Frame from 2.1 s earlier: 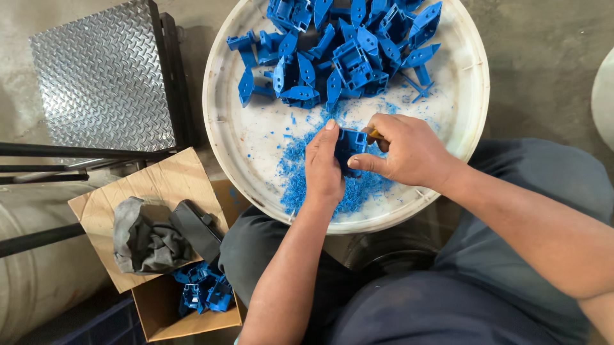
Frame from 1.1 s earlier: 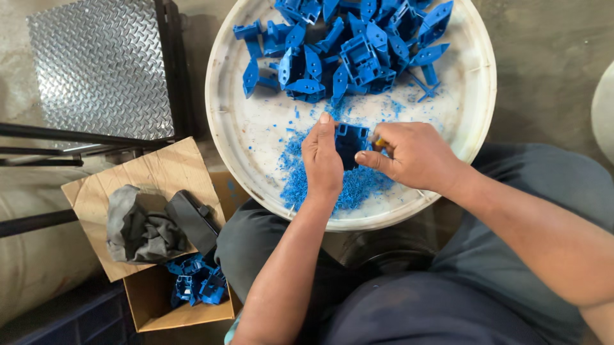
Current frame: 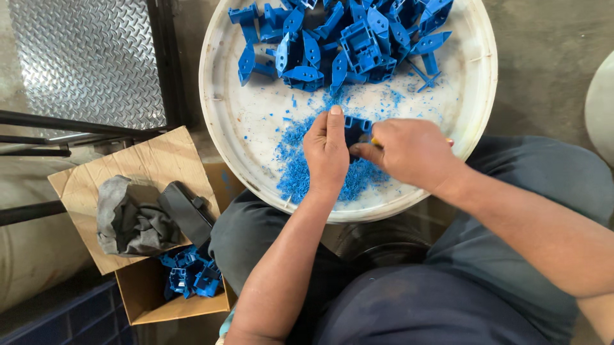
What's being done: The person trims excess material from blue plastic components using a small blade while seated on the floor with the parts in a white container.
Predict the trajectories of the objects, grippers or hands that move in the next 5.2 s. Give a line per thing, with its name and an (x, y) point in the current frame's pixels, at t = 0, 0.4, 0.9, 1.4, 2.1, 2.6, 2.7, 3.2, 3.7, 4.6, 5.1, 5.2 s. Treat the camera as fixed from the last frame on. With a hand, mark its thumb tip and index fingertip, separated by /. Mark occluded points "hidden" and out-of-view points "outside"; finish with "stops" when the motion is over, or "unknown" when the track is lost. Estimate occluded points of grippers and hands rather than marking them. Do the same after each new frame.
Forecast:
yellow utility knife: (377, 141) (380, 129) (379, 133) (378, 138) (376, 125) (378, 127) (376, 129) (377, 132) (377, 131) (373, 135) stops
left hand: (335, 110)/(341, 136) (341, 111)/(343, 124) (348, 129)/(343, 117) (349, 128)/(343, 118) (348, 109)/(353, 121) (349, 106)/(354, 123) (350, 106)/(355, 123) (352, 106)/(357, 124) (349, 104)/(353, 124) stops
right hand: (355, 158)/(383, 147) (355, 154)/(381, 136) (353, 153)/(385, 142) (355, 150)/(385, 148) (358, 181)/(378, 127) (356, 178)/(381, 131) (355, 180)/(379, 132) (353, 174)/(380, 135) (355, 171)/(380, 137) (354, 168)/(378, 138) stops

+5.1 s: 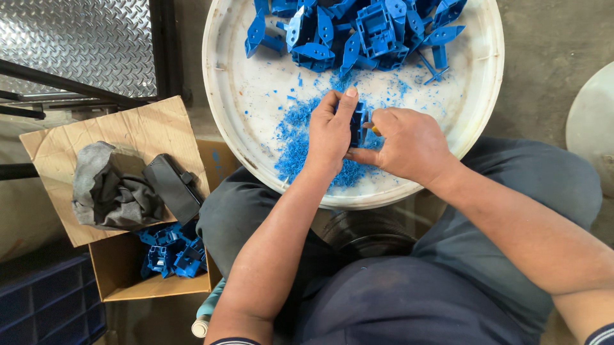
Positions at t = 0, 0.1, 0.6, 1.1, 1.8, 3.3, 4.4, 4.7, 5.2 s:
blue plastic component: (358, 125) (357, 124) (353, 120) (341, 116) (348, 114) (353, 120) stops
yellow utility knife: (374, 127) (373, 128) (372, 134) (377, 122) (376, 128) (374, 126) (376, 134) (375, 129) (386, 122)
left hand: (351, 91)/(354, 111) (350, 90)/(352, 111) (342, 87)/(345, 108) (315, 94)/(322, 96) (323, 97)/(328, 97) (346, 89)/(344, 105) (359, 95)/(349, 113) (357, 94)/(351, 108) (342, 92)/(343, 107)
right hand: (348, 158)/(379, 132) (348, 158)/(378, 133) (347, 157)/(377, 138) (349, 143)/(380, 133) (352, 137)/(381, 141) (351, 149)/(378, 128) (352, 159)/(385, 137) (347, 159)/(378, 134) (357, 141)/(378, 127)

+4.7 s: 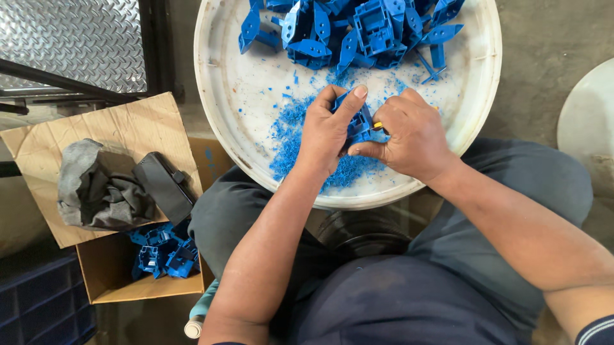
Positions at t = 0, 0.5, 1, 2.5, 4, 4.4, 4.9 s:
blue plastic component: (357, 122) (353, 118) (352, 105) (343, 105) (354, 102) (341, 108) (343, 117)
yellow utility knife: (379, 125) (390, 117) (373, 109) (362, 124) (372, 116) (356, 129) (342, 149)
left hand: (360, 88)/(353, 103) (345, 85)/(345, 101) (334, 86)/(343, 99) (331, 86)/(327, 95) (347, 91)/(343, 71) (337, 84)/(331, 90) (335, 95)/(329, 96)
right hand: (350, 156)/(381, 130) (360, 137)/(381, 123) (361, 118)/(363, 122) (367, 143)/(357, 130) (377, 130)/(363, 130) (363, 141)/(359, 139) (349, 159)/(341, 162)

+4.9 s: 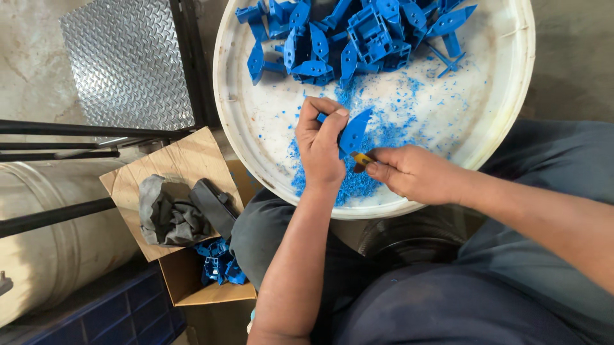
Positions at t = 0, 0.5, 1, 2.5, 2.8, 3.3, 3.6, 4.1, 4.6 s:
blue plastic component: (352, 131) (351, 129) (353, 129) (350, 106) (370, 120) (344, 136) (347, 140) (348, 137) (350, 133)
yellow utility knife: (363, 159) (370, 149) (371, 157) (400, 94) (393, 101) (374, 142) (373, 144) (372, 144) (373, 134)
left hand: (342, 112)/(335, 114) (342, 111)/(337, 114) (341, 111)/(336, 115) (327, 92)/(330, 93) (386, 135)/(372, 108) (371, 164)/(353, 118) (370, 167)/(358, 122) (379, 158)/(361, 123) (385, 143)/(360, 116)
right hand: (369, 170)/(365, 172) (375, 163)/(373, 161) (377, 173)/(372, 161) (397, 117)/(402, 121) (391, 119)/(392, 124) (384, 148)/(376, 133) (380, 154)/(379, 137) (386, 151)/(379, 135) (391, 143)/(380, 128)

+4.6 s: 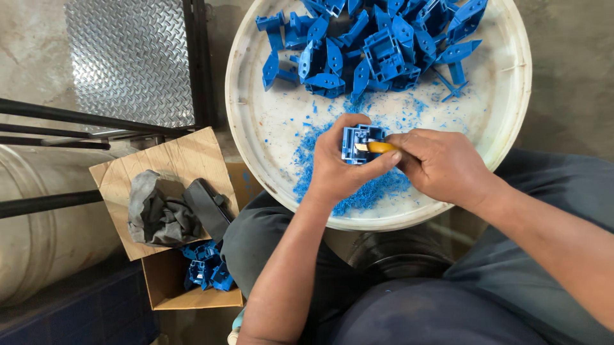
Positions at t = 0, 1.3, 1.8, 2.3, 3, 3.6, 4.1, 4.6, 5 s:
left hand: (396, 156)/(372, 130) (391, 162)/(370, 127) (393, 162)/(372, 126) (392, 165)/(372, 128) (393, 165)/(373, 127) (389, 164)/(370, 131) (389, 154)/(366, 126) (379, 151)/(367, 123) (381, 154)/(371, 126)
right hand: (398, 158)/(388, 142) (393, 154)/(393, 140) (393, 155)/(391, 141) (392, 156)/(392, 143) (392, 156)/(390, 144) (391, 157)/(390, 144) (392, 150)/(387, 141) (393, 144)/(398, 147) (392, 144)/(397, 146)

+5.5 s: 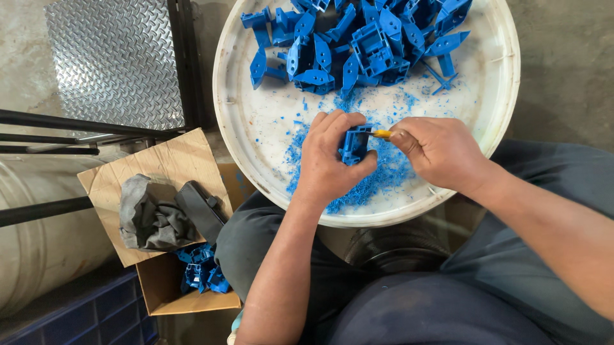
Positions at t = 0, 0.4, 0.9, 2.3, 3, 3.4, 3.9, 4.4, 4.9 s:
left hand: (372, 153)/(364, 123) (372, 152)/(365, 124) (370, 153)/(364, 126) (393, 151)/(360, 121) (389, 145)/(359, 118) stops
right hand: (389, 137)/(395, 138) (384, 140)/(391, 142) (384, 144)/(384, 141) (385, 140)/(382, 144) (387, 142)/(383, 131) stops

